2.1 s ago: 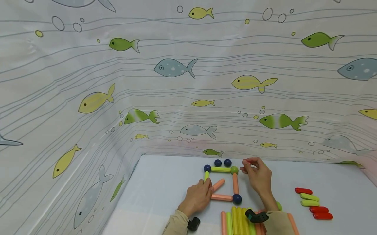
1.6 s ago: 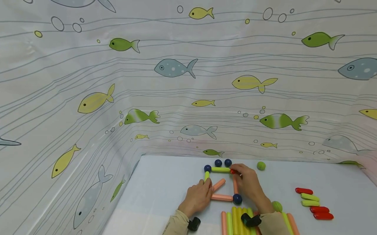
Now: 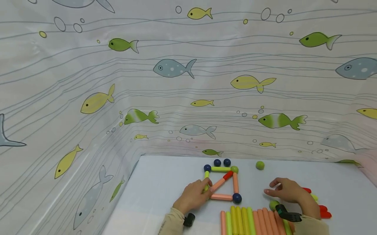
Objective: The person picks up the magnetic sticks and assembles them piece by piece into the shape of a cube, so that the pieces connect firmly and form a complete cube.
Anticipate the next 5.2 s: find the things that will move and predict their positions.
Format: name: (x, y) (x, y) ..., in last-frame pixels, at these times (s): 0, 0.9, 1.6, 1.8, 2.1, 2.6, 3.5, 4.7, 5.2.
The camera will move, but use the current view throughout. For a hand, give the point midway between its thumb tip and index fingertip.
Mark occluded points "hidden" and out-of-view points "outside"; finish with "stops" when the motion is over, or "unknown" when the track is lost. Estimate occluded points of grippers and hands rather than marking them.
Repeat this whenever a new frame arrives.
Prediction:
long pink magnetic stick: (279, 223) (279, 223) (274, 208) (271, 206) (270, 203) (272, 199) (233, 175) (209, 187) (209, 186)
green magnetic ball: (274, 205) (275, 205) (267, 191) (262, 191) (264, 187) (263, 184) hidden (267, 197) (272, 196)
left hand: (210, 190) (206, 197) (206, 197) (206, 196) (206, 196) (207, 196) (209, 197) (210, 195) (208, 192)
right hand: (264, 191) (267, 203) (265, 192) (265, 199) (266, 199) (265, 193) (231, 172) (214, 183) (265, 197)

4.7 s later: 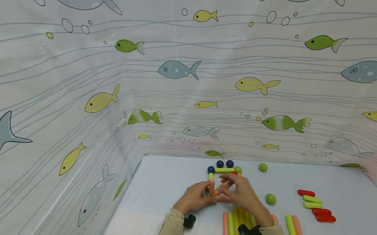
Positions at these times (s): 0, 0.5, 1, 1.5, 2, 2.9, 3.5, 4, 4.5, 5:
green magnetic ball: (270, 199) (275, 198) (255, 176) (217, 173) (214, 178) stops
long pink magnetic stick: (226, 223) (226, 223) (226, 223) (226, 223) (226, 223) (226, 223) (226, 223) (225, 224) (226, 223) (230, 206)
left hand: (212, 196) (211, 194) (211, 193) (210, 194) (209, 195) (215, 178) stops
right hand: (217, 184) (268, 199) (250, 176) (214, 174) (210, 179) (225, 220) (218, 223) (217, 227) (221, 228) (226, 206)

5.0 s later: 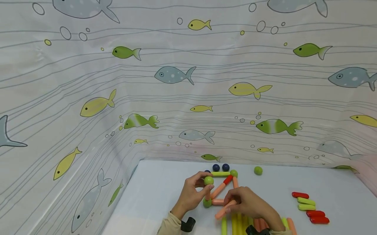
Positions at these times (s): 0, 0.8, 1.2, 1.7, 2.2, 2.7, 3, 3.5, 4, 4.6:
long pink magnetic stick: (226, 210) (226, 183) (228, 181) (226, 182) stops
green magnetic ball: (258, 170) (258, 170) (258, 170) (258, 170) (258, 170) (258, 171) (260, 178) (248, 186) (244, 183) (243, 182)
right hand: (222, 209) (224, 182) (225, 180) (223, 182) (253, 167) (254, 173) (251, 179) (240, 188) (235, 184) (235, 183)

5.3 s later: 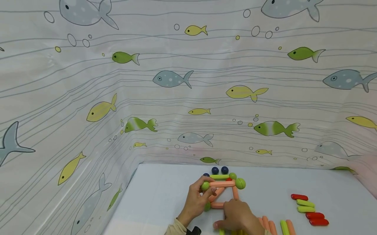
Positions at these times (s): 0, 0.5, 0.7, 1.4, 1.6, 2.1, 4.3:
long lime magnetic stick: (222, 231) (221, 226) (225, 214) (238, 194) (237, 194) (238, 195) (239, 192)
right hand: (218, 226) (213, 222) (218, 208) (233, 189) stops

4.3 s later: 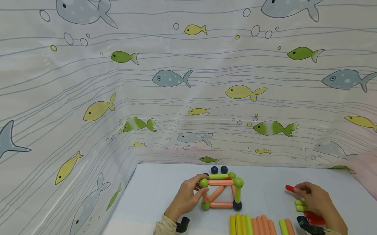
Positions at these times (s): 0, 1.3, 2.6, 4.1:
long yellow magnetic stick: (233, 225) (233, 225) (233, 229) (224, 202)

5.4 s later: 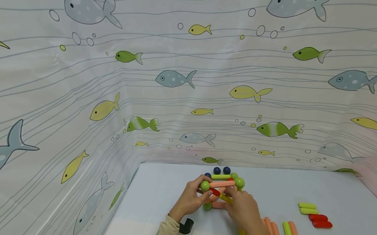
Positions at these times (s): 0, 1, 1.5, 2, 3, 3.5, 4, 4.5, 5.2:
short red magnetic stick: (230, 180) (232, 180) (233, 180) (233, 185) (231, 194) stops
green magnetic ball: (205, 186) (207, 186) (206, 184) (206, 180) (211, 156) stops
long pink magnetic stick: (223, 183) (224, 184) (224, 184) (224, 182) (212, 168) stops
green magnetic ball: (240, 183) (242, 184) (242, 184) (241, 185) (213, 183) stops
long lime magnetic stick: hidden (242, 196) (241, 197) (240, 198) (210, 193) (211, 192) (210, 192) hidden hidden
short red magnetic stick: (215, 192) (217, 191) (216, 191) (215, 188) (209, 168) (209, 165) hidden hidden hidden
dark blue magnetic ball: (217, 171) (217, 171) (217, 171) (217, 171) (217, 171) (277, 191) (269, 187) (262, 184) (258, 181)
dark blue magnetic ball: (227, 170) (227, 170) (227, 170) (227, 170) (227, 170) (279, 176) (271, 179) (260, 175) (242, 172)
left hand: (210, 189) (212, 187) (207, 201) (206, 201) (197, 181) (213, 177) (214, 182) stops
right hand: (219, 202) (235, 207) (235, 208) (232, 209) (208, 206) (265, 178) (265, 181) (256, 178) (252, 180)

